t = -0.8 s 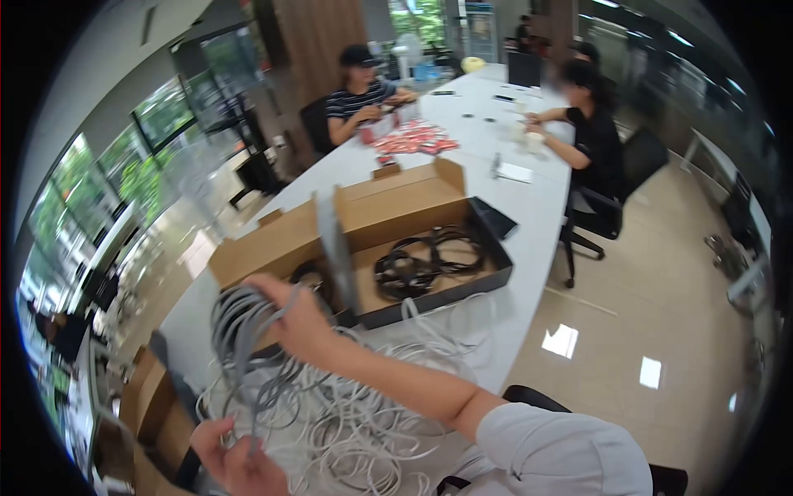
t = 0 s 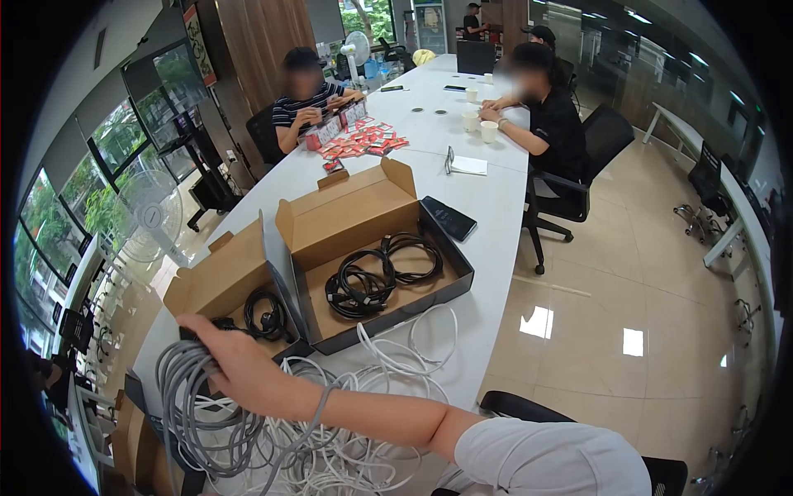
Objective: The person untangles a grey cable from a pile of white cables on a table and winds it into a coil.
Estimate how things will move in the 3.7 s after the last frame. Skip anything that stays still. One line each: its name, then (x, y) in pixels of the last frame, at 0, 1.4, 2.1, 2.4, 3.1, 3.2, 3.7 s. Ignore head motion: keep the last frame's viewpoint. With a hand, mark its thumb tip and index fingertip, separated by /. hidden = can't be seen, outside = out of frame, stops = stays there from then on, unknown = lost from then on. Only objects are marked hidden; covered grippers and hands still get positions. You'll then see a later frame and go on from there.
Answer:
coiled grey cable: (208, 403) (211, 435) (224, 466) (228, 462) (160, 459) (156, 462) (140, 477)
left hand: outside/(175, 485) (218, 480)/(158, 439) outside outside outside outside outside
right hand: (213, 365)/(186, 321) (215, 409)/(178, 378) (216, 447)/(189, 432) (213, 437)/(185, 422) (273, 483)/(199, 431) (269, 481)/(219, 450) (244, 475)/(239, 481)

